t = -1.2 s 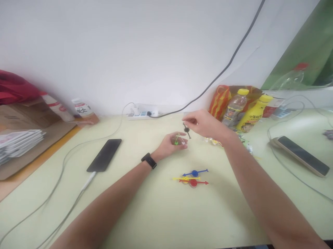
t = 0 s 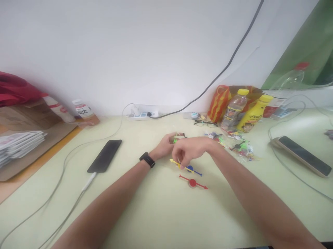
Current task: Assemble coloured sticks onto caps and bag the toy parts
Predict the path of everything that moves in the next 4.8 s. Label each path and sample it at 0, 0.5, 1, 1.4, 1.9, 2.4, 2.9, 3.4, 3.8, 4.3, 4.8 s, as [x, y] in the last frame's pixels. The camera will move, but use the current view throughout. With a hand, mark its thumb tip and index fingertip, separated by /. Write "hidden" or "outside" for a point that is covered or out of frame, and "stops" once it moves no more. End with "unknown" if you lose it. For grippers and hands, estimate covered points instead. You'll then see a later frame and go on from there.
clear zip bag of toy parts: [178, 137] [179, 143] [180, 142] [177, 136] [179, 138] [181, 142] [181, 141] [181, 138] [180, 138] [180, 139] [188, 135]
black arrow spinner with cap: [183, 135] [187, 143] [187, 142] [185, 136] [185, 138] [189, 142] hidden hidden hidden hidden hidden
blue arrow spinner with cap: [190, 169] [189, 109] [183, 136] [181, 134] [183, 138] [185, 141] [185, 142] [182, 142] [179, 143] [180, 143] [186, 138]
yellow arrow spinner with cap: [181, 165] [198, 97] [182, 126] [175, 136] [176, 140] [179, 141] [178, 141] [176, 142] [174, 143] [174, 144] [181, 140]
red arrow spinner with cap: [193, 183] [193, 183] [193, 183] [193, 183] [193, 183] [187, 116] [186, 139] [184, 139] [183, 141] [183, 141] [189, 136]
left hand: [184, 146]/[185, 138] [186, 149]/[187, 140] [187, 148]/[188, 141] [185, 143]/[183, 131] [185, 146]/[182, 131] [189, 150]/[188, 137] [189, 149]/[189, 140] [186, 140]/[186, 133] [180, 133]/[181, 121] [177, 132]/[183, 120] [177, 133]/[177, 119]
right hand: [182, 175]/[181, 167] [192, 105]/[195, 102] [180, 122]/[183, 124] [184, 119]/[187, 125] [186, 179]/[183, 182] [189, 109]/[190, 109] [190, 124]/[190, 128] [188, 116]/[190, 113] [187, 127]/[191, 129] [189, 128]/[191, 130] [187, 120]/[189, 122]

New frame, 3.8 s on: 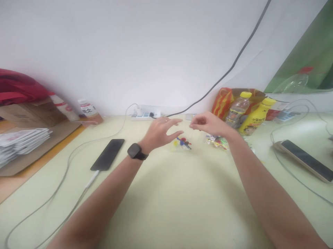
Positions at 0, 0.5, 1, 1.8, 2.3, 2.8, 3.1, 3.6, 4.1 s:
clear zip bag of toy parts: [182, 139] [183, 139] [191, 136] [181, 177] [180, 177] [180, 175] [182, 174] [184, 172] [181, 171]
black arrow spinner with cap: hidden hidden hidden [188, 184] [187, 183] [188, 182] [190, 180] [192, 177] [188, 176]
blue arrow spinner with cap: [182, 143] [183, 144] [189, 139] [179, 178] [179, 177] [179, 176] [181, 174] [182, 172] [180, 171]
yellow arrow spinner with cap: [176, 144] [176, 144] [183, 140] [172, 179] [171, 178] [172, 176] [174, 175] [175, 173] [173, 170]
red arrow spinner with cap: [186, 142] [186, 142] [192, 137] [183, 172] [182, 173] [183, 172] [184, 170] [186, 169] [183, 167]
left hand: [183, 133]/[184, 122] [180, 133]/[185, 121] [180, 133]/[180, 120] [178, 157]/[179, 158] [173, 154]/[175, 151] stops
right hand: [190, 128]/[194, 130] [192, 129]/[193, 131] [191, 121]/[192, 123] [189, 153]/[191, 157] [191, 154]/[188, 152] [190, 154]/[188, 151] [190, 154]/[189, 151] [193, 152]/[190, 150] [190, 153]/[188, 149]

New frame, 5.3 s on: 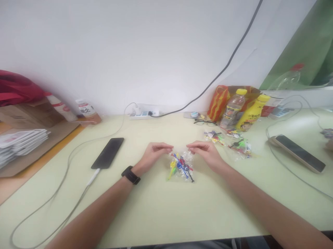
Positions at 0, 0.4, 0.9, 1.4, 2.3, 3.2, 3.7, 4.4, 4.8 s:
clear zip bag of toy parts: [181, 165] [179, 164] [181, 165] [183, 164] [183, 178] [187, 173] [171, 116] stops
black arrow spinner with cap: [188, 171] [186, 169] [188, 167] [189, 166] [190, 182] hidden hidden hidden hidden
blue arrow spinner with cap: [180, 165] [178, 164] [181, 163] [182, 163] [182, 177] [188, 173] hidden hidden hidden
yellow arrow spinner with cap: [173, 165] [172, 164] [174, 164] [175, 163] [175, 178] [180, 174] hidden hidden hidden
red arrow spinner with cap: [183, 161] [182, 161] [183, 159] [184, 158] [184, 171] hidden hidden hidden hidden
second clear zip bag: [214, 137] [214, 137] [214, 137] [214, 137] [214, 137] [214, 137] [214, 135] [205, 141] [184, 158]
left hand: [172, 150]/[174, 149] [173, 150]/[174, 151] [173, 150]/[175, 150] [175, 151]/[177, 154] [180, 162]/[178, 166] [161, 137]/[164, 145] [169, 148]/[160, 156] [171, 152]/[168, 155] [177, 158]/[176, 151]
right hand: [190, 149]/[187, 148] [188, 150]/[187, 149] [191, 150]/[189, 151] [190, 150]/[187, 151] [183, 162]/[188, 168] [192, 159]/[193, 164] [200, 143]/[200, 137] [197, 145]/[197, 144] [191, 151]/[190, 146]

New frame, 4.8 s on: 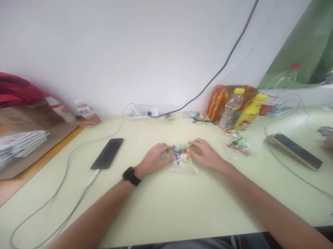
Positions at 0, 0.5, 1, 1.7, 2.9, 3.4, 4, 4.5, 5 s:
second clear zip bag: [183, 157] [182, 156] [182, 150] [183, 146] [187, 133] [197, 134] stops
blue arrow stick: [176, 156] [177, 150] [181, 144] [184, 142] [171, 152] [166, 149] [159, 145] [156, 136] [155, 139]
blue round cap: hidden [177, 151] [180, 144] [183, 142] [171, 152] [165, 149] [157, 145] [155, 136] [151, 139]
green arrow spinner with cap: [182, 149] [185, 147] [190, 148] [192, 144] [184, 149] stops
second yellow arrow spinner with cap: [189, 155] [186, 159] [185, 155] [189, 150] [182, 156] stops
left hand: [176, 158]/[175, 151] [177, 160]/[175, 154] [171, 149]/[171, 147] [168, 146]/[168, 140] [167, 146]/[169, 140] [172, 151]/[171, 155] [160, 138]/[160, 142] [155, 136]/[155, 137] [155, 141]/[155, 142]
right hand: [190, 150]/[188, 145] [189, 151]/[190, 145] [190, 144]/[189, 148] [193, 141]/[194, 143] [198, 129]/[196, 119] [206, 121]/[203, 120] [168, 154]/[165, 152] [155, 138]/[156, 137] [160, 143]/[158, 141]

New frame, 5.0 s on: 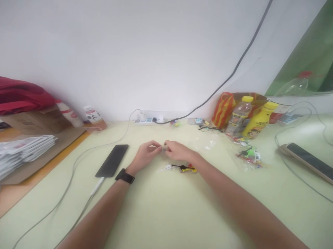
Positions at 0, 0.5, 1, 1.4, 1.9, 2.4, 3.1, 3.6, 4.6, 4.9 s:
blue arrow stick: [164, 148] [169, 151] [177, 156] stops
white arrow stick: [167, 168] [158, 155] [162, 141] [163, 140] [165, 144] hidden hidden hidden hidden hidden
white round cap: [169, 167] [162, 156] [162, 141] [162, 142] [164, 147] [163, 152] hidden hidden [164, 149] [164, 149]
black arrow stick: [182, 167] [182, 167] [182, 167] [182, 167] [182, 167] [182, 167] [170, 145] [167, 141] [181, 152] [181, 152]
black round cap: [183, 167] [183, 167] [183, 167] [183, 167] [183, 167] [183, 167] [169, 145] [163, 146] hidden hidden
red arrow stick: [190, 167] [190, 167] [190, 167] [190, 167] [190, 167] [190, 167] [190, 167] [187, 160] [183, 149] [170, 143]
red round cap: [190, 167] [190, 167] [190, 167] [190, 167] [190, 167] [190, 167] [190, 167] [187, 160] [182, 148] [168, 142]
left hand: [162, 149]/[162, 149] [153, 141]/[154, 140] [163, 144]/[162, 142] [164, 145]/[164, 140] [167, 151]/[165, 151] [165, 153]/[165, 151] [164, 147]/[163, 143] [164, 150]/[163, 149] [159, 148]/[158, 142] [169, 148]/[168, 142]
right hand: [168, 150]/[165, 149] [162, 158]/[162, 158] [163, 138]/[164, 141] [162, 142]/[162, 141] [167, 148]/[164, 146] [172, 151]/[171, 151] [166, 144]/[168, 146] [166, 145]/[164, 146] [180, 146]/[181, 147] [168, 139]/[169, 141]

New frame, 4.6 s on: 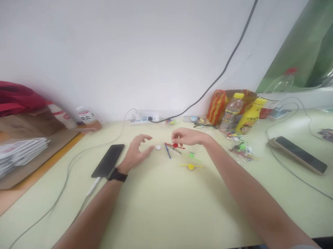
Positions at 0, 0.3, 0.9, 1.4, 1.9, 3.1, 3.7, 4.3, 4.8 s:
red arrow stick: [175, 146] [163, 140] [160, 141] [160, 142] [166, 139] [169, 153] stops
red round cap: [175, 145] [162, 140] [159, 141] [159, 144] hidden [155, 150] stops
green arrow spinner with cap: [191, 155] hidden hidden hidden hidden [175, 134] [176, 137] [171, 135] [169, 139]
left hand: [153, 146]/[153, 140] [163, 146]/[162, 140] [159, 143]/[158, 142] [163, 148]/[161, 147] [163, 154]/[162, 154] [147, 148]/[154, 141] [153, 148]/[155, 144] [148, 149]/[154, 145] [152, 150]/[156, 144]
right hand: [174, 144]/[175, 145] [162, 137]/[163, 139] [159, 144]/[158, 143] [162, 148]/[161, 145] [167, 143]/[165, 144] [177, 138]/[175, 138] [170, 139]/[172, 141] [174, 139]/[171, 137] [172, 141]/[170, 139]

